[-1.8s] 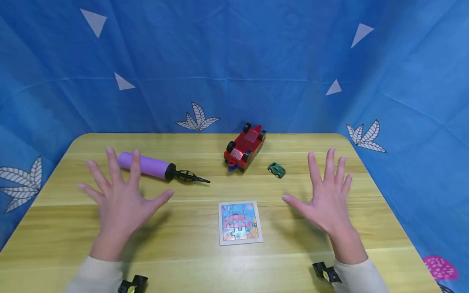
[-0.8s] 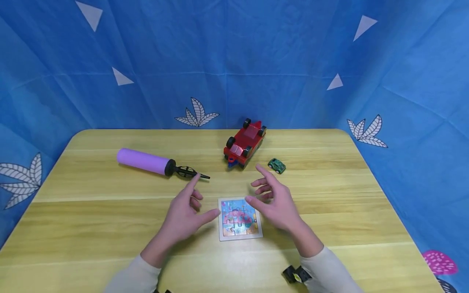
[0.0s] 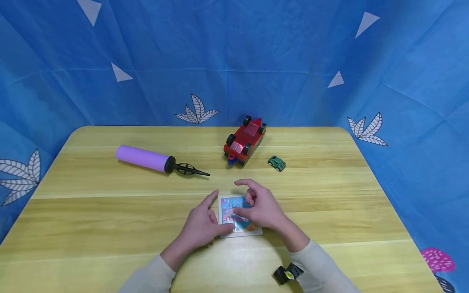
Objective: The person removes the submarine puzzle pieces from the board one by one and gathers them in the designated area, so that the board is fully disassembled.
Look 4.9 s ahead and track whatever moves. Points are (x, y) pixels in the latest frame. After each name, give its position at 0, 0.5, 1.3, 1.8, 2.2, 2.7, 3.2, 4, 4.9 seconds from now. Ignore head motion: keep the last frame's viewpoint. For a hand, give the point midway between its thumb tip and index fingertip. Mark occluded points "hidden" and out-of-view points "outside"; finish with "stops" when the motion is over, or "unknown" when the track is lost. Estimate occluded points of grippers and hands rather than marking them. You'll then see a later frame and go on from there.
right hand: (235, 196) (230, 203) stops

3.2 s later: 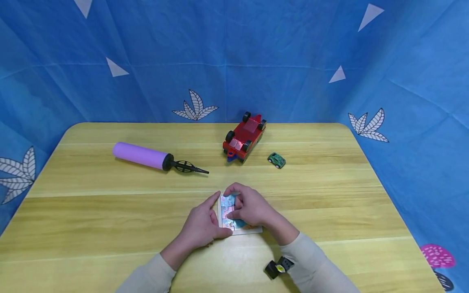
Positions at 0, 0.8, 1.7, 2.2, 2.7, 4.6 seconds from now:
blue and pink corner puzzle piece: (227, 200) (227, 201) (227, 200) (229, 201) (230, 201) (265, 196)
right hand: (228, 205) (229, 206) (229, 205) (231, 204) (233, 203) (268, 196)

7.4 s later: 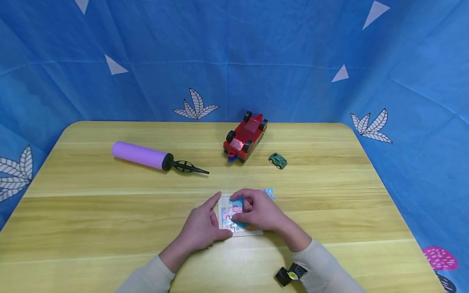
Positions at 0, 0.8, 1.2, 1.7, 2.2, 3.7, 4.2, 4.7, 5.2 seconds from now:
blue edge puzzle piece: (237, 203) (237, 202) (237, 202) (239, 201) (239, 203) (238, 204) (253, 199) (273, 194) (283, 193)
right hand: (233, 208) (234, 208) (234, 208) (238, 203) (240, 204) (241, 205) (259, 202) (274, 197) (286, 194)

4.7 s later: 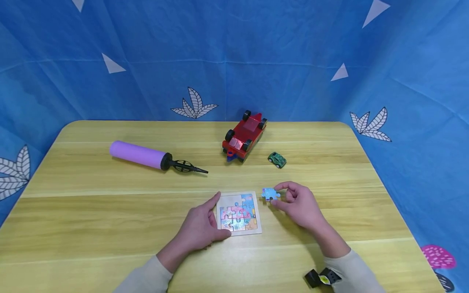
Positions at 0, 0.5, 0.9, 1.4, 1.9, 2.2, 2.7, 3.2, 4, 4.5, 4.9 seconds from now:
blue edge puzzle piece: (272, 194) (282, 193) stops
right hand: (274, 196) (285, 194) (289, 193) (287, 193) (287, 192) (281, 194) (259, 201) (246, 208) (246, 208) (245, 205) (246, 205)

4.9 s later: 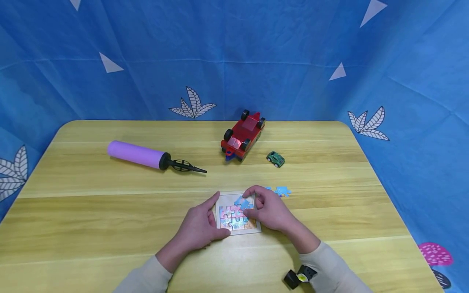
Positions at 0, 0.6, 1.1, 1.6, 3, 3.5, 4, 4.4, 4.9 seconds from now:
light blue corner puzzle piece: (243, 203) (242, 208) (242, 206) (241, 207) (242, 207) (250, 205) (269, 201) (284, 196) (295, 191)
right hand: (245, 204) (244, 211) (243, 208) (241, 208) (243, 207) (255, 206) (273, 201) (287, 197) (298, 190)

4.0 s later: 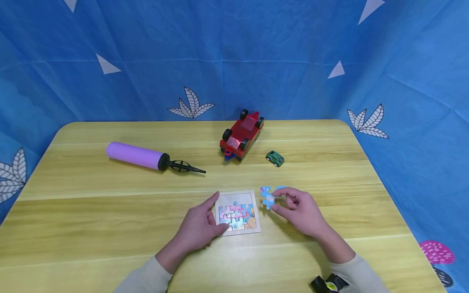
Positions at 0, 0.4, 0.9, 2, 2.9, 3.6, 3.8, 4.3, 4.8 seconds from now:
light blue corner puzzle piece: (268, 201) (284, 196) (294, 190) stops
right hand: (273, 201) (287, 196) (297, 190) (301, 189) (294, 188) (258, 199) (248, 202) (232, 211) (230, 213)

